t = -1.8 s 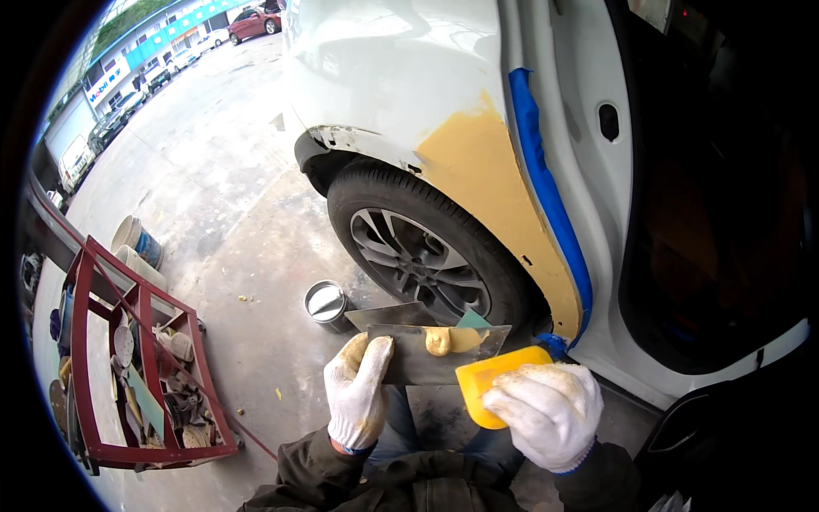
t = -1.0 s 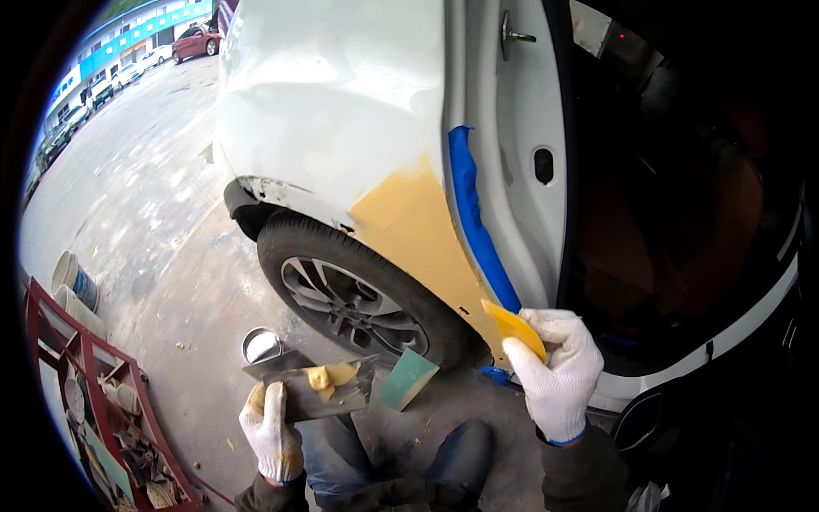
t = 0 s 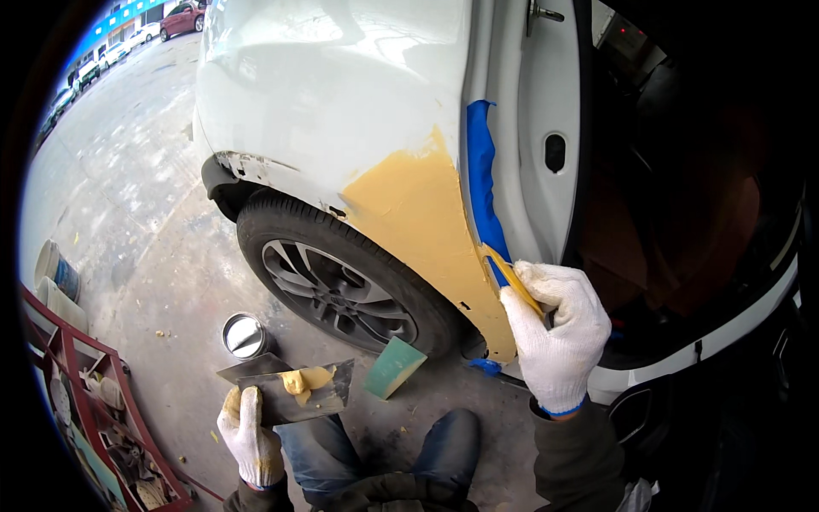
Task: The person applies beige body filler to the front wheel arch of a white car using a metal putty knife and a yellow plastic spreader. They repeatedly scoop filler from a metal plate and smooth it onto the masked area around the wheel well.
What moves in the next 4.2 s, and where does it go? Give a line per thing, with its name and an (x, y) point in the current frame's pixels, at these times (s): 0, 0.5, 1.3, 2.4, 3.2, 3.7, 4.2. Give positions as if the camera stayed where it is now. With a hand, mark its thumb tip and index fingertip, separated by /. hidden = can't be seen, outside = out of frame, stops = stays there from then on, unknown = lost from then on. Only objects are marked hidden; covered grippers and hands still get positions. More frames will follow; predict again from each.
yellow plastic spreader: (516, 283) (501, 287) (506, 261) (511, 291) (511, 245) (497, 238) (496, 241)
right hand: (511, 294)/(523, 279) (511, 292)/(514, 274) (503, 275)/(514, 258) (505, 302)/(517, 292) (512, 250)/(517, 236) (503, 245)/(507, 224) (507, 245)/(508, 225)

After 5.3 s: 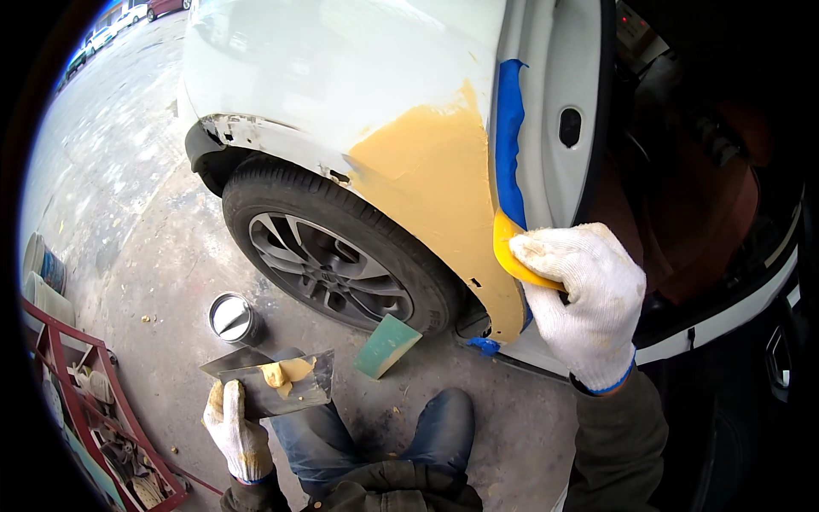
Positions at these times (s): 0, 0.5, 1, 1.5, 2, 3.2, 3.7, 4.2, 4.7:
yellow plastic spreader: (514, 255) (519, 282) (526, 300) (556, 295) (417, 411) (521, 286) (530, 289) (533, 298) (531, 309)
metal putty knives with filler: (273, 381) (277, 383) (281, 384) (291, 388) (354, 377) (293, 375) (290, 375) stops
left hand: (230, 383)/(242, 376) (236, 385)/(248, 379) (241, 387)/(249, 380) (247, 387)/(258, 381) (306, 380)/(314, 370) (247, 381)/(260, 376) (246, 384)/(252, 372) (244, 384)/(248, 376) (252, 396)/(236, 372)
right hand: (525, 267)/(530, 246) (537, 293)/(535, 279) (541, 313)/(538, 298) (560, 309)/(569, 295) (426, 432)/(419, 437) (514, 300)/(532, 284) (520, 303)/(539, 288) (527, 313)/(545, 302) (526, 323)/(542, 313)

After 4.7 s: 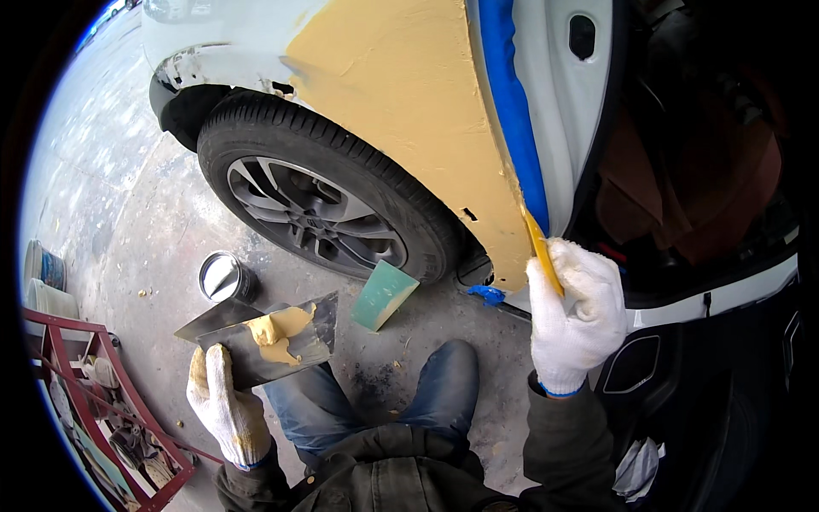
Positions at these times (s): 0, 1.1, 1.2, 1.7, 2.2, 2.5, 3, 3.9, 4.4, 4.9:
yellow plastic spreader: (543, 252) (537, 207) (525, 212) (536, 248) (590, 169) (565, 81) (552, 79) (540, 125) (537, 190) (542, 227)
left hand: (230, 363)/(212, 337) (210, 350)/(226, 344) (209, 349)/(224, 344) (213, 348)/(229, 343) (219, 349)/(226, 338) (210, 350)/(220, 343) (211, 347)/(220, 340) (213, 346)/(224, 339) (215, 349)/(226, 338) (219, 351)/(228, 340)
right hand: (536, 270)/(557, 258) (551, 231)/(545, 202) (546, 234)/(538, 205) (553, 269)/(546, 249) (584, 189)/(610, 165) (564, 99)/(576, 60) (549, 94)/(560, 44) (548, 148)/(551, 113) (554, 208)/(550, 176) (559, 242)/(555, 220)

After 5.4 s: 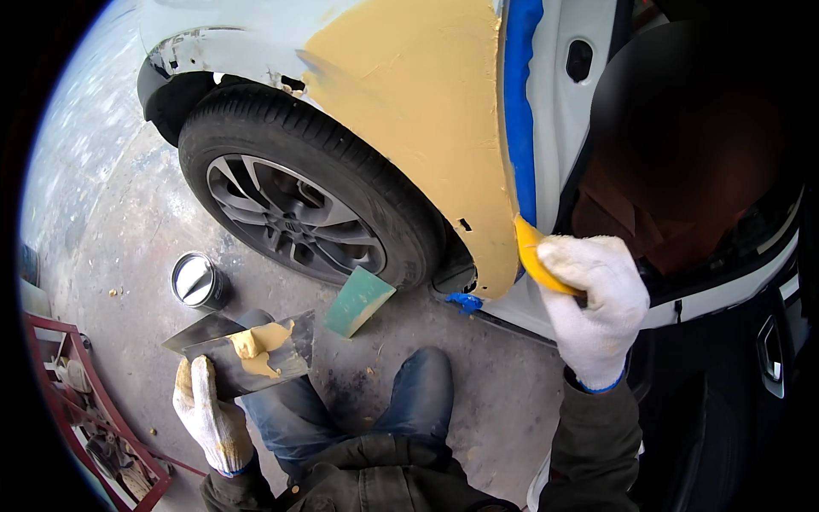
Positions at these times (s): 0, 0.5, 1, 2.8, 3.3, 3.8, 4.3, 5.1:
yellow plastic spreader: (536, 259) (535, 234) (530, 240) (456, 394) (419, 402) (526, 322) (534, 279) (537, 285)
metal putty knives with filler: (244, 352) (240, 353) (241, 354) (349, 348) (372, 361) (304, 364) (287, 362) (285, 365)
left hand: (200, 362)/(208, 352) (198, 364)/(204, 356) (196, 363)/(205, 353) (299, 359)/(304, 347) (341, 385)/(339, 372) (263, 383)/(278, 379) (245, 378)/(256, 364) (244, 378)/(257, 366)
right hand: (550, 273)/(553, 255) (552, 245)/(553, 227) (545, 256)/(543, 239) (465, 405)/(480, 401) (422, 428)/(425, 422) (521, 332)/(534, 320) (527, 288)/(551, 275) (526, 295)/(549, 288)

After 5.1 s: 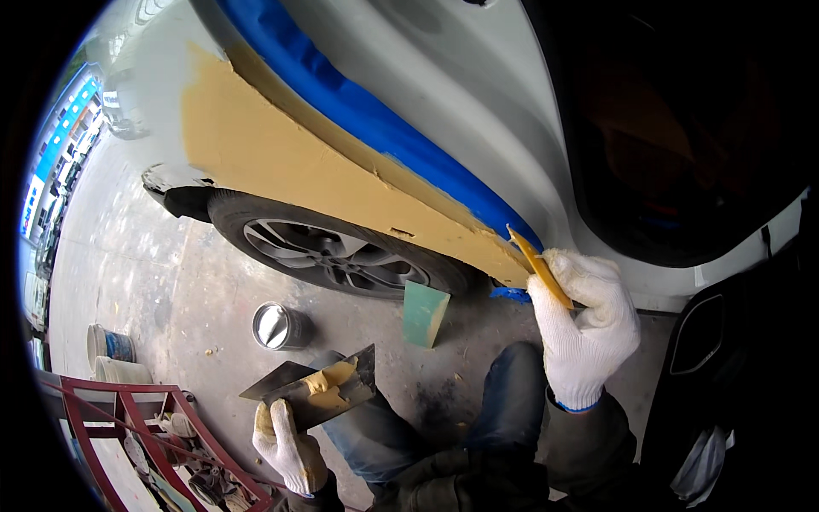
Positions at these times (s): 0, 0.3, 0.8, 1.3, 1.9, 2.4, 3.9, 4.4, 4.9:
yellow plastic spreader: (541, 269) (521, 275) (551, 280) (534, 286) (535, 378) (522, 386) (520, 269) (532, 281) (538, 287)
metal putty knives with filler: (315, 389) (316, 389) (315, 391) (313, 392) (420, 411) (352, 383) (338, 386) stops
left hand: (275, 403)/(293, 392) (276, 405)/(292, 394) (285, 410)/(283, 395) (273, 407)/(282, 396) (361, 396)/(371, 391) (291, 380)/(307, 370) (287, 386)/(301, 378) (287, 386)/(302, 388) (291, 391)/(302, 388)
right hand: (533, 283)/(556, 268) (517, 292)/(537, 273) (545, 292)/(562, 281) (531, 295)/(551, 285) (533, 396)/(549, 356) (531, 394)/(538, 366) (538, 294)/(521, 276) (545, 304)/(535, 286) (555, 307)/(547, 293)

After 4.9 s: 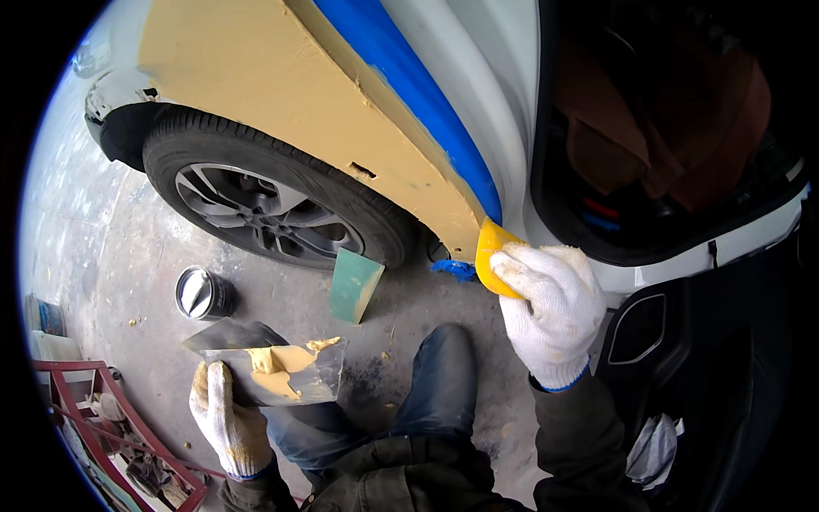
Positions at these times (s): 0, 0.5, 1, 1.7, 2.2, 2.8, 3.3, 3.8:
yellow plastic spreader: (495, 259) (496, 266) (535, 286) (418, 367) (497, 304) (485, 259) (491, 269) (496, 271)
metal putty knives with filler: (269, 367) (271, 371) (277, 368) (368, 344) (283, 351) (283, 360) (275, 359) (265, 365)
left hand: (215, 365)/(228, 362) (221, 372)/(229, 373) (224, 372)/(233, 366) (329, 362)/(334, 353) (248, 366)/(253, 355) (244, 370)/(254, 364) (244, 386)/(240, 361) (228, 385)/(229, 374)
right hand: (509, 282)/(508, 265) (502, 288)/(505, 268) (531, 297)/(543, 281) (414, 401)/(414, 394) (492, 312)/(514, 302) (480, 280)/(507, 263) (484, 284)/(509, 270) (491, 279)/(509, 271)

